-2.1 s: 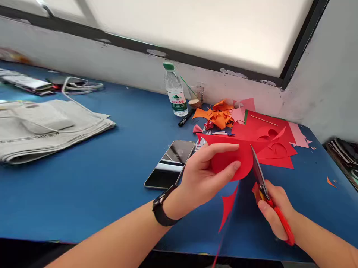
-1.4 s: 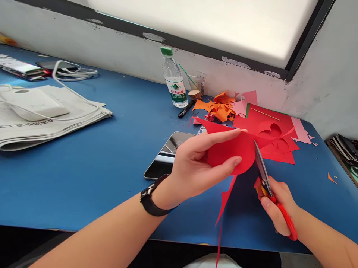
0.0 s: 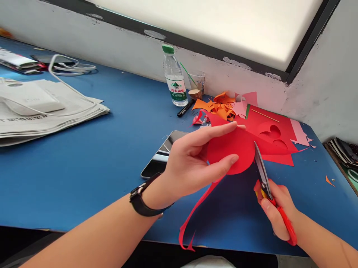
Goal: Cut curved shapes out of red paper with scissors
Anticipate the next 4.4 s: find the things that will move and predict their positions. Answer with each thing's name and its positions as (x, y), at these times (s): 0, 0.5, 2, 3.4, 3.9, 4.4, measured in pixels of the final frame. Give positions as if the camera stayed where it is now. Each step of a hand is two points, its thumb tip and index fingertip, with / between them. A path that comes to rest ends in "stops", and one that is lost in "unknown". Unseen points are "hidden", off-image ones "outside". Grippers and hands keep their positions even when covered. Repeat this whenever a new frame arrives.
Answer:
left hand: (239, 161)/(240, 126) (238, 157)/(241, 125) (235, 153)/(241, 123) (238, 162)/(252, 136) (239, 161)/(249, 134) (238, 159)/(247, 131)

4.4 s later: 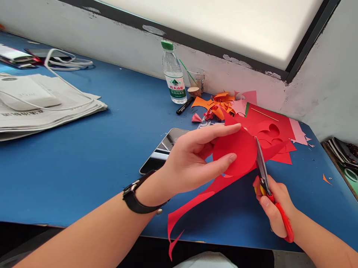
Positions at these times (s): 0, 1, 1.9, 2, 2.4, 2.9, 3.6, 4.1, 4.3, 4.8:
left hand: (237, 157)/(246, 129) (231, 149)/(240, 132) (233, 150)/(240, 128) (233, 150)/(239, 129) (232, 150)/(236, 125) (231, 148)/(234, 124) (232, 146)/(237, 123) (236, 149)/(240, 127) stops

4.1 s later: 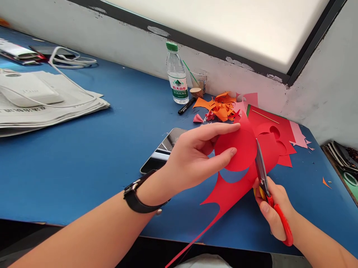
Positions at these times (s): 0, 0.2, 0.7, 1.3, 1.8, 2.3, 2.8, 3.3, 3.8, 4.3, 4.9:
left hand: (238, 150)/(242, 129) (236, 151)/(242, 129) (236, 153)/(244, 131) (237, 153)/(245, 131) (237, 152)/(245, 129) (234, 152)/(243, 129) (235, 152)/(242, 128) (239, 148)/(243, 128) (239, 146)/(239, 123) (244, 143)/(236, 157) (244, 150)/(235, 164)

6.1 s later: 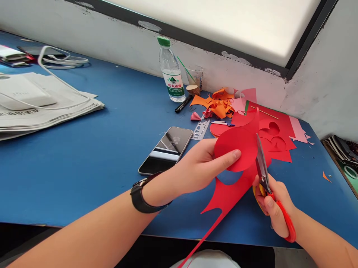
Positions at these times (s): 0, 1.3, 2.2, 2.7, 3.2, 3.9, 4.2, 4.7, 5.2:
red paper piece with round shape and long strip: (245, 151) (243, 151) (241, 148) (240, 148) (240, 148) (241, 148) (241, 152) (241, 156) (240, 157)
left hand: (243, 152)/(227, 169) (245, 155)/(225, 166) (241, 149)/(227, 161) (241, 148)/(228, 159) (242, 152)/(227, 159) (241, 145)/(227, 160) (241, 150)/(233, 165) (244, 155)/(233, 167) (245, 148)/(232, 167)

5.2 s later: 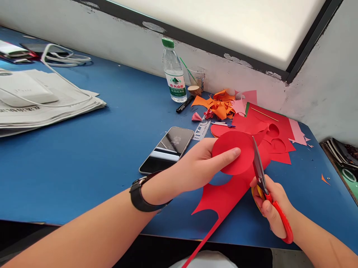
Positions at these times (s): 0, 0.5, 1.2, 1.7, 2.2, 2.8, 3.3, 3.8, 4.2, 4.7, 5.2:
scissors with red and yellow handles: (263, 185) (263, 184) (262, 185) (263, 185) (264, 186) (263, 186) (260, 190) (259, 189) (264, 190) (264, 192) (264, 194)
red paper piece with round shape and long strip: (241, 158) (241, 158) (240, 159) (241, 160) (242, 158) (241, 159) (235, 160) stops
right hand: (261, 205)/(248, 190) (265, 200)/(249, 190) (264, 203)/(249, 191) (261, 201)/(250, 191) (263, 202)/(249, 193) (259, 200)/(249, 192) (263, 206)/(248, 204) (252, 210)/(248, 201) (248, 203)/(250, 186) unknown

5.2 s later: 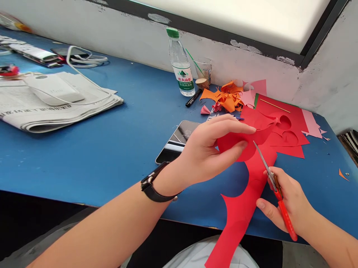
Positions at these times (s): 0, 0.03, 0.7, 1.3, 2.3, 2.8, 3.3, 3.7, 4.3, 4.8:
red paper piece with round shape and long strip: (245, 152) (246, 153) (246, 156) (247, 166) (248, 164) (248, 166) (250, 169) stops
left hand: (245, 144)/(257, 139) (246, 145)/(258, 139) (246, 143)/(256, 136) (250, 154)/(257, 144) (249, 151)/(263, 145) (254, 153)/(247, 150) (255, 157)/(252, 148) (254, 157)/(253, 148) stops
right hand: (255, 199)/(260, 176) (255, 199)/(260, 176) (272, 214)/(257, 190) (267, 214)/(258, 193) (269, 211)/(257, 190) (265, 211)/(256, 191) (267, 207)/(256, 191) (263, 207)/(257, 195) (264, 207)/(258, 196) (262, 206)/(257, 194)

